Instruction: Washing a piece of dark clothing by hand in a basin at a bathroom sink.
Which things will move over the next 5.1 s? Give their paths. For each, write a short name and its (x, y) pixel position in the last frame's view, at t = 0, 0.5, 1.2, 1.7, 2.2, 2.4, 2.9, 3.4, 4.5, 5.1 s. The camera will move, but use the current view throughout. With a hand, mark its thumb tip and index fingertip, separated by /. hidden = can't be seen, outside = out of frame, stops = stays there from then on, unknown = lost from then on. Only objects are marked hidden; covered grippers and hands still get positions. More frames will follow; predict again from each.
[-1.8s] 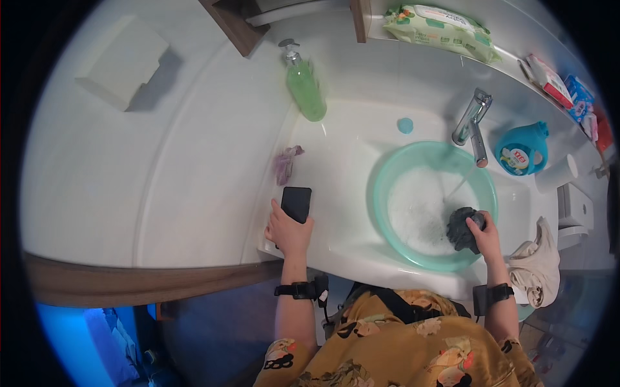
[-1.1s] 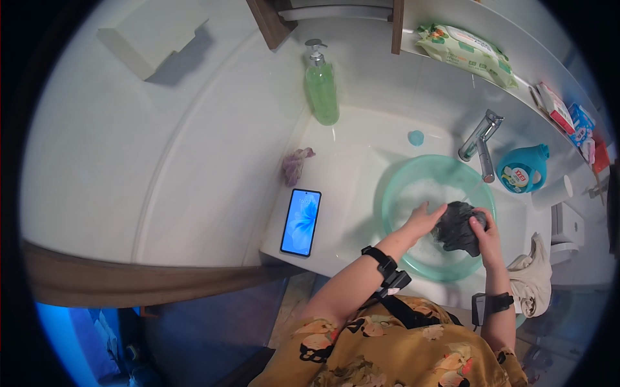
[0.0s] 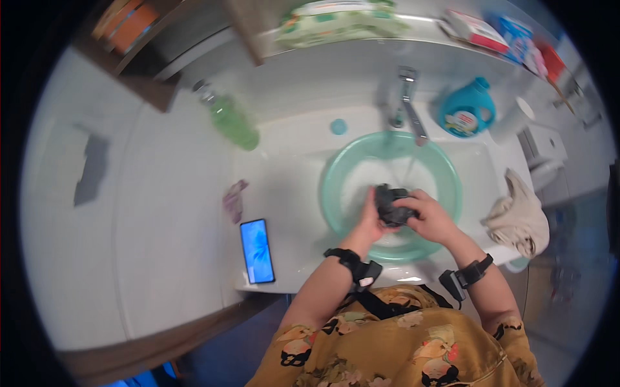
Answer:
dark gray garment: (393, 206) (400, 194) (414, 213) (406, 213) (401, 203) (399, 199) (382, 201) (390, 195) (401, 200) (388, 199)
left hand: (371, 187)/(393, 196) (390, 180)/(399, 182) (400, 213)/(383, 178) (393, 199)/(397, 198) (385, 215)/(381, 193) (362, 209)/(363, 187) (380, 230)/(372, 209) (371, 185)/(387, 192) (386, 190)/(373, 182) (372, 192)/(364, 197)
right hand: (413, 222)/(398, 204) (399, 201)/(411, 183) (422, 199)/(429, 209) (429, 200)/(424, 210) (423, 201)/(419, 197) (440, 195)/(435, 188) (391, 231)/(391, 210) (413, 202)/(404, 191) (419, 188)/(429, 187) (401, 214)/(397, 190)

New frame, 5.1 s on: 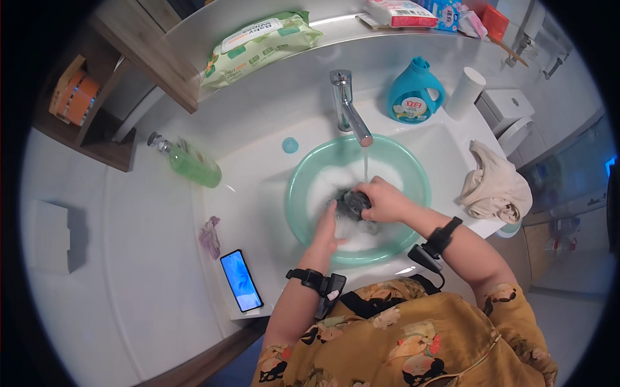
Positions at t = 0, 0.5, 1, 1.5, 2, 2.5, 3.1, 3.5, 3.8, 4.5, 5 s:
dark gray garment: (353, 203) (336, 198) (356, 205) (359, 209) (350, 207) (362, 194) (369, 206) (366, 214) (358, 205) (351, 193) (350, 211)
left hand: (335, 200)/(332, 206) (313, 188)/(338, 179) (350, 187)/(354, 187) (343, 200)/(318, 198) (324, 185)/(351, 187) (356, 181)/(352, 187) (357, 206)/(343, 199) (359, 219)/(339, 199) (359, 228)/(351, 195) (339, 197)/(339, 185) (344, 202)/(341, 188)
right hand: (368, 214)/(359, 193) (351, 230)/(340, 202) (356, 193)/(361, 185) (384, 222)/(376, 201) (371, 214)/(354, 196) (366, 179)/(359, 186) (382, 204)/(394, 192) (387, 221)/(379, 204) (369, 201)/(357, 194) (375, 172)/(344, 186) (350, 222)/(342, 220)

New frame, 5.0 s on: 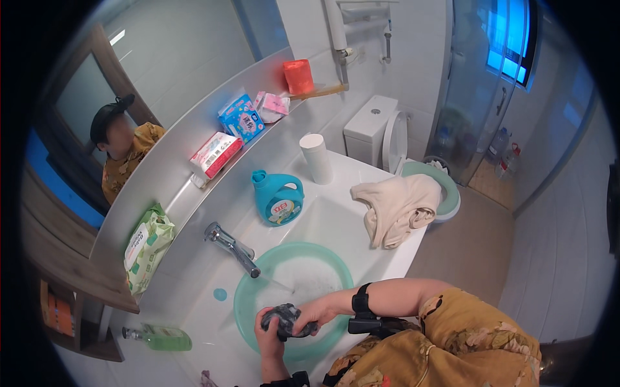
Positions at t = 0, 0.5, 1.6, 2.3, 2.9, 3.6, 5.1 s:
dark gray garment: (288, 320) (290, 308) (292, 298) (303, 302) (303, 308) (286, 314) (288, 286)
left hand: (277, 318)/(271, 307) (285, 305)/(268, 299) (291, 312)/(273, 295) (285, 310)/(281, 294) (300, 319)/(286, 311) (280, 333)/(261, 324) (273, 303)/(255, 275)
right hand: (292, 329)/(289, 329) (293, 323)/(292, 309) (291, 303)/(281, 290) (304, 321)/(291, 301) (296, 321)/(290, 300) (229, 273)/(223, 258) (293, 286)/(291, 293)

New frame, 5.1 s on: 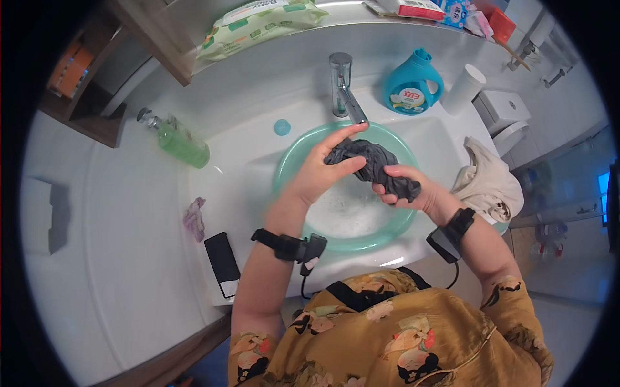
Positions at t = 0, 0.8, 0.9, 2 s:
dark gray garment: (373, 165) (366, 194) (366, 193) (229, 136)
left hand: (361, 168)/(364, 129) (363, 164)/(366, 161) (361, 165)/(364, 162) (226, 140)/(226, 144)
right hand: (385, 170)/(370, 175) (355, 210)/(358, 191) (353, 210)/(358, 190) (416, 198)/(415, 177)

